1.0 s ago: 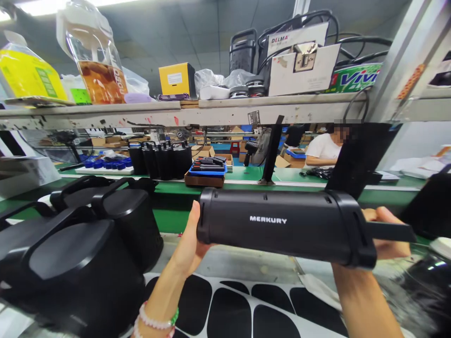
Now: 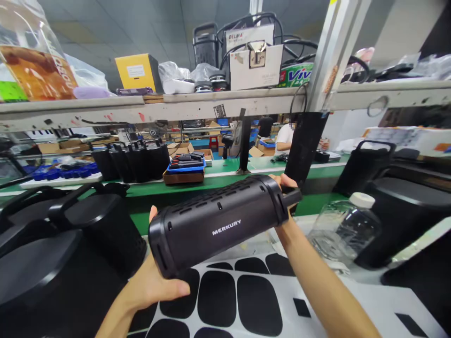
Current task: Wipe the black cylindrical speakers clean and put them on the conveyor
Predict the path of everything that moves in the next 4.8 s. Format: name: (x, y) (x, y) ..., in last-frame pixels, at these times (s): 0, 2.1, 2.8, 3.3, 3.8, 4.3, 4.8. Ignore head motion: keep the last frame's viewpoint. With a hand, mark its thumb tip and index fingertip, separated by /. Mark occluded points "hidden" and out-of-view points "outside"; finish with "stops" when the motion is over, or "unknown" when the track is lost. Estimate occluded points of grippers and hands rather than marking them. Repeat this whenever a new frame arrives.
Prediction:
black cylindrical speaker with handle: (220, 223) hidden (221, 244) (226, 245) (221, 240) (220, 245) (223, 244)
white wiping cloth: hidden (179, 247) (239, 255) (282, 260) stops

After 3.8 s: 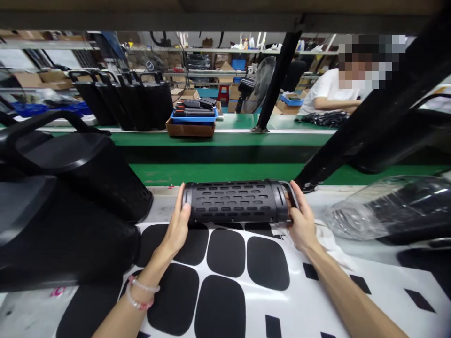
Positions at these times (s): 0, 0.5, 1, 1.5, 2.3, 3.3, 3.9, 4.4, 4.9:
left hand: (187, 204)/(185, 185) (173, 200)/(181, 184) (179, 201)/(183, 185) (184, 202)/(187, 184) (195, 218)/(186, 185) stops
right hand: (288, 207)/(291, 181) (292, 207)/(301, 180) (284, 202)/(290, 182) (297, 202)/(296, 202) (282, 193)/(278, 189) stops

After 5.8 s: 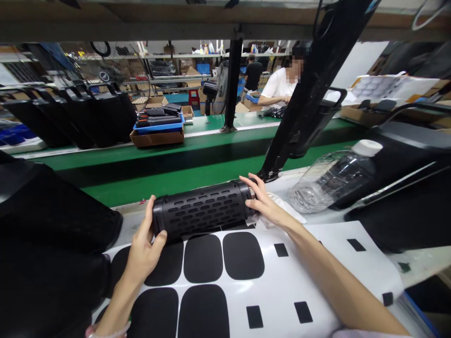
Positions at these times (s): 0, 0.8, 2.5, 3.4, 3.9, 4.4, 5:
black cylindrical speaker with handle: (203, 210) (203, 211) (201, 214) (198, 235) (180, 220) (179, 218) (181, 208)
left hand: (165, 225)/(150, 199) (158, 219)/(147, 198) (142, 219)/(145, 201) (202, 268)/(169, 159) (188, 249)/(171, 164) (184, 254)/(165, 162) (204, 220)/(162, 157)
right hand: (245, 202)/(239, 178) (252, 189)/(245, 181) unknown

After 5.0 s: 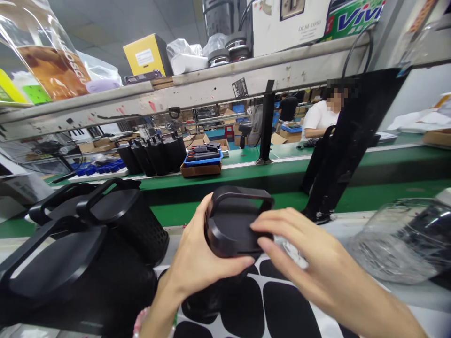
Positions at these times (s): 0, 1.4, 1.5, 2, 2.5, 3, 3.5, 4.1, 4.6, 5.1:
black cylindrical speaker with handle: (229, 239) hidden hidden hidden hidden (209, 189) (219, 189) (212, 193) hidden hidden
black cylindrical speaker with handle: (317, 166) (317, 166) (317, 166) (317, 166) (317, 166) (317, 166) (317, 166) (278, 180) (215, 213) (217, 235)
right hand: (264, 241)/(249, 230) (305, 214)/(307, 215) (334, 227)/(333, 223) (392, 162)/(384, 170) (334, 165)/(332, 178) (220, 183)/(220, 181) (238, 190)/(240, 183) (285, 136)/(287, 131) (277, 189)/(274, 196) (283, 313)/(285, 277)

